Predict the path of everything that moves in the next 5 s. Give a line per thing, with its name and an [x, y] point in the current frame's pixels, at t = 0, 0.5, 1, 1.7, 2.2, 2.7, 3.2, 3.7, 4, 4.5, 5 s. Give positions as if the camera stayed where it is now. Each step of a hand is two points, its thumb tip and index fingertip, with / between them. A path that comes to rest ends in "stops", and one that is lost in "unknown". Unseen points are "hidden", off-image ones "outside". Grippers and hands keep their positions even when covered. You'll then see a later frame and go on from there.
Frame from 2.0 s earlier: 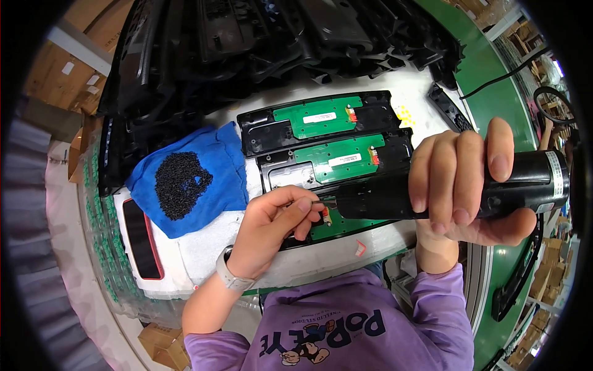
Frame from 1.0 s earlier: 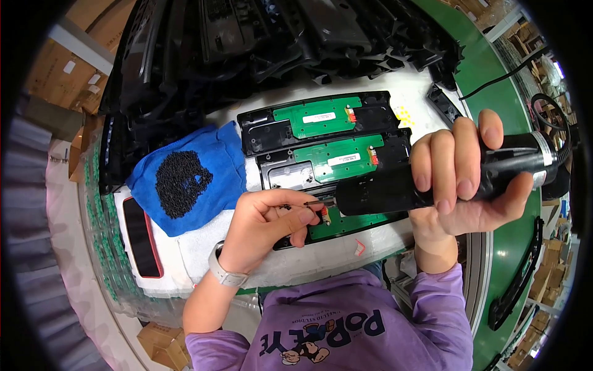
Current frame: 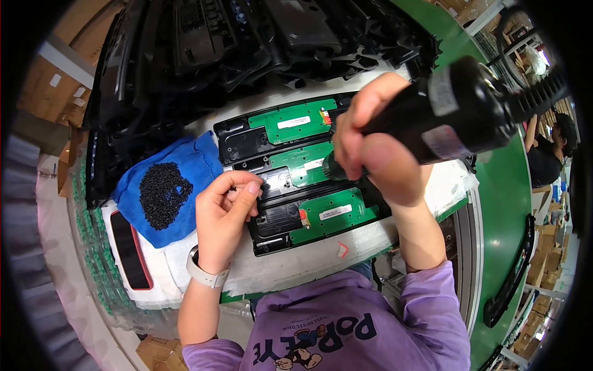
black electric screwdriver: [422, 122] [428, 125] [415, 149] [444, 112] [432, 102] [429, 101] [430, 102] [423, 152] [415, 166] [414, 170] [426, 124]
left hand: [255, 184]/[258, 181] [261, 188]/[265, 190] [284, 214]/[288, 211] [250, 188]/[264, 180] [243, 184]/[259, 184] [249, 190]/[261, 190] [254, 191]/[264, 190] [282, 206]/[286, 186] [285, 203]/[295, 199] [274, 200]/[288, 204] [282, 215]/[284, 203]
right hand: [356, 142]/[362, 110] [408, 142]/[374, 102] [494, 137]/[434, 100] [485, 102]/[426, 73] [414, 88]/[395, 74] [415, 90]/[394, 73] [412, 91]/[393, 76] [506, 151]/[437, 91] [504, 181]/[437, 117] [503, 181]/[448, 125] [474, 100]/[418, 73]

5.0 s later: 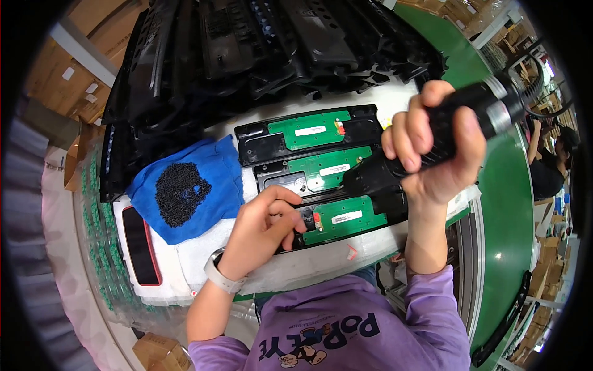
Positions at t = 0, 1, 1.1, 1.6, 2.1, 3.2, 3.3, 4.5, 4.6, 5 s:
black electric screwdriver: [434, 136] [401, 93] [405, 95] [436, 149] [429, 148] [442, 136] [451, 137] [419, 154] [417, 149] [456, 108]
left hand: [298, 217]/[301, 206] [268, 185]/[269, 177] [269, 185]/[270, 176] [297, 207]/[301, 198] [300, 213]/[302, 196] [263, 182]/[269, 180] [265, 183]/[271, 180] [307, 225]/[308, 216] [307, 222]/[308, 212] [256, 182]/[267, 175]
right hand: [474, 116]/[428, 92] [360, 96]/[365, 98] [360, 99]/[365, 99] [503, 134]/[455, 102] [488, 120]/[444, 98] [409, 151]/[399, 125] [427, 153]/[406, 123] [461, 110]/[426, 106] [465, 107]/[431, 101] [448, 87]/[431, 81]

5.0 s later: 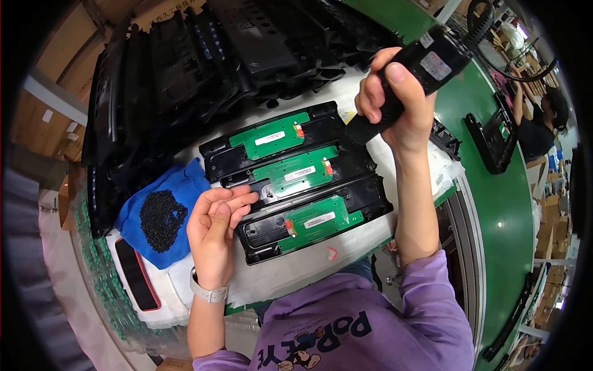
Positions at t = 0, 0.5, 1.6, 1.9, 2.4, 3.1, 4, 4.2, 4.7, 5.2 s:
black electric screwdriver: [406, 86] [401, 84] [376, 147] [368, 153] [315, 103] [220, 110] [335, 156] [335, 161] [340, 169] [323, 171]
left hand: [222, 199]/[231, 191] [213, 197]/[228, 199] [261, 215]/[261, 217] [264, 218]/[265, 217] [210, 195]/[225, 189] [206, 198]/[215, 200] [242, 211]/[246, 211] [243, 210]/[249, 214] [245, 211]/[256, 217] [166, 210]/[154, 206]
right hand: [391, 66]/[375, 65] [376, 64]/[365, 64] [448, 116]/[386, 97] [446, 124]/[382, 104] [299, 85]/[278, 82] [178, 142]/[205, 144] [432, 111]/[340, 91] [429, 115]/[344, 94] [433, 125]/[351, 98] [283, 212]/[278, 177]

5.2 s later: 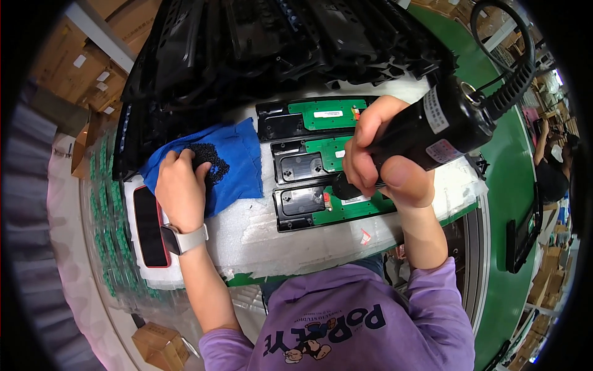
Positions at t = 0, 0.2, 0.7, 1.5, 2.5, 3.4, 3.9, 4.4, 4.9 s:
black electric screwdriver: [412, 141] [403, 155] [414, 152] [442, 157] [446, 137] [449, 150] [445, 152] [437, 154] [440, 173]
left hand: [203, 165]/[191, 158] [197, 161]/[192, 161] [236, 149]/[245, 151] [299, 179]/[305, 172] [308, 188]/[311, 185] [325, 195]/[328, 196] [322, 196]/[323, 192] [316, 185]/[323, 195] [320, 189]/[325, 188]
right hand: [371, 170]/[368, 139] [349, 190]/[354, 152] [358, 202]/[363, 166] [514, 182]/[474, 128] [455, 153]/[411, 121] [445, 175]/[409, 134] [506, 156]/[464, 114] [491, 150]/[446, 120] [398, 223]/[389, 173]

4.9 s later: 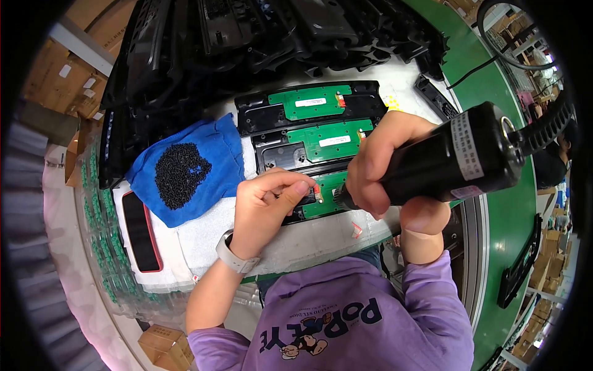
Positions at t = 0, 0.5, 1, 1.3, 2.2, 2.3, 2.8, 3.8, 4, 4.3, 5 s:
black electric screwdriver: [431, 165] [422, 196] [434, 146] [432, 145] [436, 208] [435, 213] [414, 253] [437, 174] [437, 172] [422, 176] [422, 180]
left hand: [304, 183]/[310, 182] [306, 187]/[312, 176] [309, 194]/[317, 184] [305, 194]/[312, 184] [285, 172]/[301, 167] [285, 170]/[300, 165] [296, 173]/[305, 178] stops
right hand: [383, 224]/[371, 167] [365, 250]/[360, 196] [511, 138]/[469, 102] [507, 132]/[466, 99] [447, 268]/[418, 197] [443, 275]/[418, 204] [387, 305]/[384, 257] [514, 198]/[469, 146] [512, 196]/[468, 138] [495, 196]/[446, 141] [490, 202]/[440, 148]

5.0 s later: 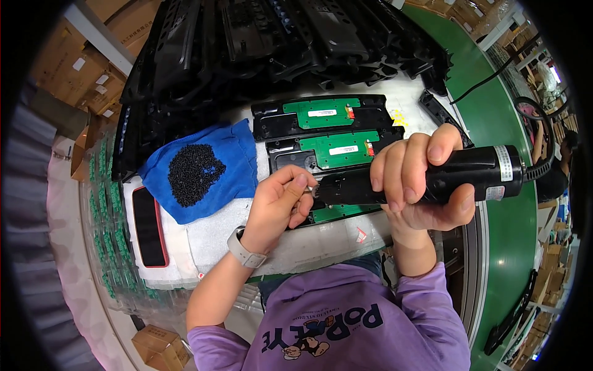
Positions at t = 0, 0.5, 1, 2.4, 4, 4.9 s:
black electric screwdriver: [423, 180] [415, 157] [423, 162] [454, 184] [389, 220] [432, 170]
left hand: [304, 176]/[314, 184] [306, 178]/[313, 185] [298, 169]/[308, 178] [309, 185]/[311, 179] [286, 171]/[298, 167] [305, 180]/[307, 185]
right hand: [483, 198]/[439, 153] [459, 136]/[430, 118] [476, 143]/[442, 124] [500, 199]/[465, 154] [369, 273]/[353, 205] [509, 179]/[474, 140]

